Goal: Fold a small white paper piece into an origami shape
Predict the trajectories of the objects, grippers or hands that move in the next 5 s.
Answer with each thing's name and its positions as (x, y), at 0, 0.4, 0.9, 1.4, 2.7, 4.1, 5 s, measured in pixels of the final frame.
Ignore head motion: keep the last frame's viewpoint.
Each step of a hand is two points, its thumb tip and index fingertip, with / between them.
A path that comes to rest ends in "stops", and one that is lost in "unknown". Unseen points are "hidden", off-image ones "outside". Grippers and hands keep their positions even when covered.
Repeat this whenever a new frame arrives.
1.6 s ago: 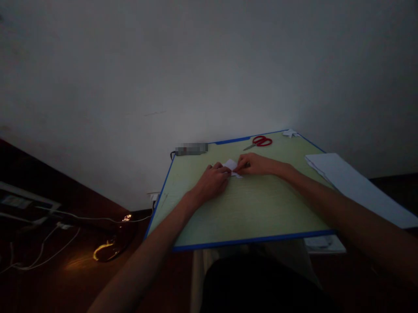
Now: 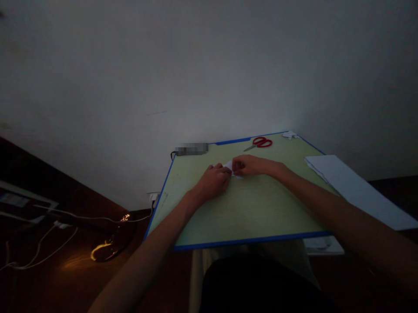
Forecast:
left hand: (227, 179)/(232, 179) (223, 179)/(232, 176) (221, 179)/(233, 175) (221, 180)/(235, 176) (221, 178)/(229, 177) (225, 175)/(221, 171) (229, 172)/(222, 168)
right hand: (236, 174)/(233, 171) (235, 173)/(230, 173) (232, 174)/(233, 174) (233, 173)/(234, 172) (235, 174)/(233, 173) (235, 169)/(234, 154) (232, 173)/(232, 167)

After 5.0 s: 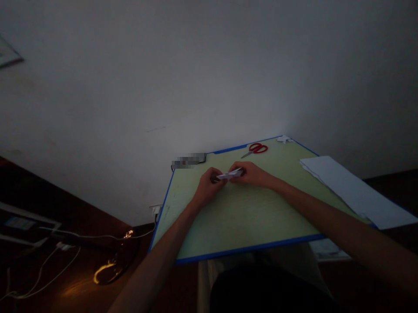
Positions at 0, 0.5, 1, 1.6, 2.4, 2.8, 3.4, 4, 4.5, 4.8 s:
left hand: (227, 180)/(221, 177) (228, 177)/(226, 175) (226, 178)/(226, 178) (225, 178)/(224, 178) (227, 175)/(219, 165) (223, 171)/(220, 173) (224, 172)/(220, 178) (222, 173)/(219, 177) (222, 172)/(219, 175) (228, 176)/(226, 182)
right hand: (231, 181)/(231, 175) (228, 176)/(230, 175) (227, 174)/(229, 177) (227, 169)/(226, 171) (225, 176)/(227, 173) (226, 174)/(228, 174) (226, 174)/(228, 174) (226, 175)/(229, 174) (226, 174)/(228, 174) (228, 171)/(231, 171)

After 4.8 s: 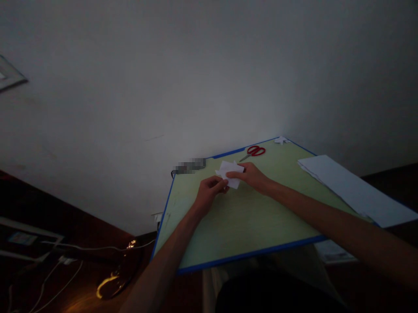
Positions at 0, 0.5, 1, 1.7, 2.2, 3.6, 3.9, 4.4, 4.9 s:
small white folded paper: (231, 174) (232, 175) (232, 180) (235, 190) (235, 188) (237, 186) (237, 185) (240, 188) (240, 188)
left hand: (228, 181)/(226, 187) (229, 181)/(226, 186) (224, 181)/(219, 176) (228, 189)/(231, 182) (231, 191)/(236, 191) stops
right hand: (227, 175)/(230, 176) (228, 175)/(231, 176) (228, 180)/(232, 181) (231, 179)/(236, 177) (244, 195)/(240, 196) (245, 189)/(240, 186) (240, 189)/(238, 177) (233, 186)/(231, 175) (234, 182)/(231, 181)

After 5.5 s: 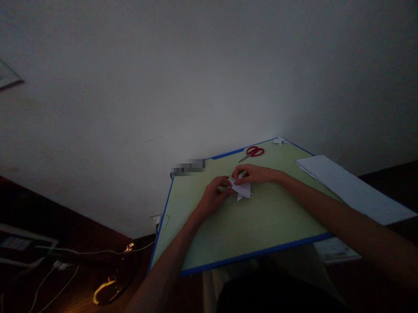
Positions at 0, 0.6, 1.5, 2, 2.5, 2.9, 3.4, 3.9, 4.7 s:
small white folded paper: (240, 188) (232, 182) (220, 175) (217, 173) (219, 173) (220, 170) (219, 171) (219, 168) (216, 168)
left hand: (233, 191)/(231, 187) (227, 180)/(225, 176) (219, 175)/(219, 174) (220, 176)/(219, 174) (220, 176)/(221, 175) (220, 176)/(223, 174) (223, 177)/(224, 172) (217, 172)/(218, 172) (218, 172)/(217, 171)
right hand: (236, 184)/(235, 181) (228, 182)/(222, 160) (225, 182)/(219, 167) (225, 184)/(222, 181) (226, 180)/(225, 183) (226, 177)/(225, 178) (226, 176)/(224, 175) (230, 175)/(225, 163) (227, 172)/(228, 173)

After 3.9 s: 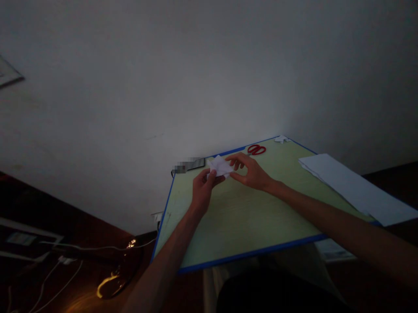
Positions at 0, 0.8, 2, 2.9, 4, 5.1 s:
right hand: (231, 174)/(226, 161) (228, 170)/(229, 171) (229, 169)/(229, 171) (227, 171)/(228, 172) (224, 173)/(229, 176) (223, 173)/(225, 173)

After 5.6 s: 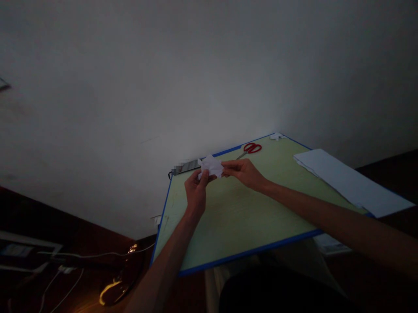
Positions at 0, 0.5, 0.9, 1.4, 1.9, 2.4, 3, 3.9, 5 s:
small white folded paper: (211, 167) (214, 165) (217, 164) (222, 167) (226, 169) (227, 169) (227, 168) (227, 172) (227, 173)
left hand: (209, 170)/(210, 168) (212, 170)/(213, 169) (216, 173)/(209, 168) (222, 177)/(216, 172) (223, 177)/(217, 169) (223, 176)/(222, 180) (220, 174)/(223, 177) (224, 176)/(223, 183) (223, 175)/(223, 185)

